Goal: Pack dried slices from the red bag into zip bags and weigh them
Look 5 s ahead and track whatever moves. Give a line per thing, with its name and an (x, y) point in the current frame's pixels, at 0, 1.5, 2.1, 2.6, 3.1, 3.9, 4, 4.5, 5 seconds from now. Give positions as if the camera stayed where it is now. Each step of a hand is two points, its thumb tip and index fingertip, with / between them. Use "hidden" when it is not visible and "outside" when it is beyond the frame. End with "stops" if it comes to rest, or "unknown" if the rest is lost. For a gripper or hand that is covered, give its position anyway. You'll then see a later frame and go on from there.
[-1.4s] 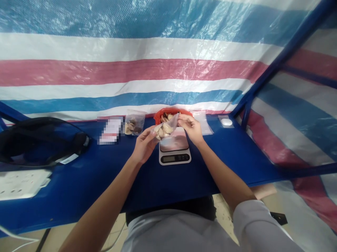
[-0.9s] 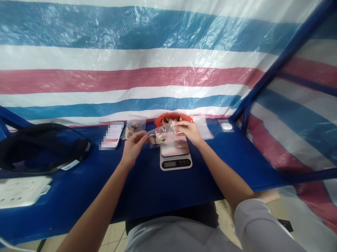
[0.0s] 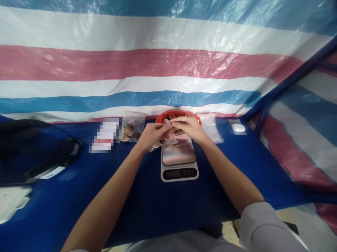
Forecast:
left hand: (173, 124)/(171, 133) (170, 133)/(169, 135) (172, 126)/(170, 133) (174, 129)/(171, 134) (173, 132)/(172, 134) (166, 132)/(164, 137) (167, 133)/(165, 137) (168, 132)/(166, 136) (162, 130)/(158, 131)
right hand: (170, 124)/(169, 122) (170, 134)/(172, 135) (168, 133)/(169, 135) (170, 134)/(171, 136) (171, 134)/(172, 136) (174, 132)/(174, 133) (172, 133)/(172, 135) (174, 133)/(173, 135) (176, 132)/(176, 132)

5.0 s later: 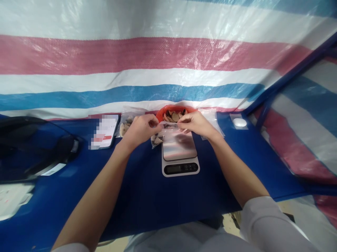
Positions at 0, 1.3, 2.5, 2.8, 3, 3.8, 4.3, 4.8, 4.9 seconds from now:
clear zip bag for dried slices: (166, 134) (166, 125) (175, 102) (174, 102) (175, 104) (179, 104) (181, 101) (180, 107) (179, 106)
left hand: (162, 126)/(158, 127) (170, 133)/(167, 120) (168, 100)/(165, 89) (172, 100)/(169, 88) (175, 99)/(171, 93) (177, 91)/(174, 95) (181, 88)/(179, 92) (178, 99)/(174, 100) (175, 98)/(171, 101)
right hand: (177, 127)/(177, 128) (172, 119)/(170, 119) (190, 100)/(188, 101) (186, 106)/(183, 107) (186, 107)/(183, 107) (188, 109)/(187, 109) stops

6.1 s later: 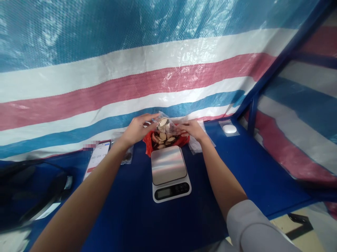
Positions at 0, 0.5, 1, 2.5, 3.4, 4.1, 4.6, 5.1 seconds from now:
left hand: (160, 123)/(161, 115) (152, 115)/(157, 112) (159, 117)/(160, 117) (160, 116)/(159, 117) (161, 118)/(159, 121) (158, 118)/(158, 119) (157, 121)/(156, 125) (157, 121)/(155, 123)

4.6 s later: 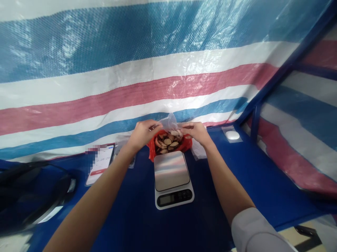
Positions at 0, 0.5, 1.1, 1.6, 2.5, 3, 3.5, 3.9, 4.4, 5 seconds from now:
clear zip bag for dried slices: (170, 125) (169, 127) (167, 126) (162, 124) (151, 142) (164, 158) (164, 168) (167, 176) (185, 163) (207, 147)
left hand: (162, 126)/(160, 130) (161, 126)/(159, 128) (163, 126)/(162, 127) (155, 123)/(153, 128) (148, 142)/(148, 133) (150, 155)/(152, 155) (149, 162)/(147, 159) (173, 162)/(173, 156) (186, 151)/(186, 150) (201, 149)/(202, 149)
right hand: (179, 130)/(180, 128) (178, 131)/(178, 128) (175, 129)/(175, 127) (172, 129)/(172, 127) (166, 139)/(168, 135) (176, 156)/(177, 148) (178, 161)/(180, 155) (181, 166)/(179, 158) (202, 151)/(200, 144) (211, 132)/(210, 128)

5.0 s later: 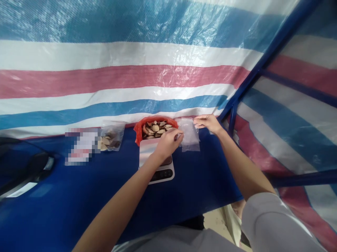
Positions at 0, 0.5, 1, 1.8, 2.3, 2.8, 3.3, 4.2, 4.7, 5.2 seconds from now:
left hand: (183, 135)/(184, 135) (187, 146)/(187, 145) (189, 147)/(187, 145) (189, 147)/(186, 144) (142, 147)/(144, 143) (135, 159)/(135, 149) (135, 159)/(135, 148) (119, 149)/(125, 140) (114, 147)/(124, 142) (112, 142)/(120, 136)
right hand: (193, 121)/(194, 120) (187, 118)/(187, 117) (184, 128)/(179, 125) (185, 127)/(180, 124) (179, 148)/(177, 142) (177, 151)/(174, 145) unknown

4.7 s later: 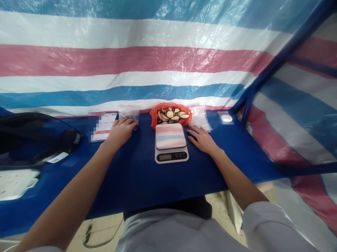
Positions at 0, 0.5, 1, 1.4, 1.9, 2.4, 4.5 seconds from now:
clear zip bag with dried slices: (128, 118) (128, 118) (156, 122) (163, 128) (161, 129) (157, 127) (158, 127)
left hand: (131, 128)/(139, 125) (131, 121)/(137, 117) (152, 125)/(149, 118) (154, 130)/(151, 122) (151, 125)/(151, 121) (161, 112)/(161, 120) (156, 121)/(152, 124)
right hand: (189, 137)/(186, 130) (190, 134)/(186, 129) (177, 123)/(173, 115) (174, 121)/(174, 116) (167, 120)/(167, 117) (161, 114)/(160, 110) (166, 122)/(166, 124)

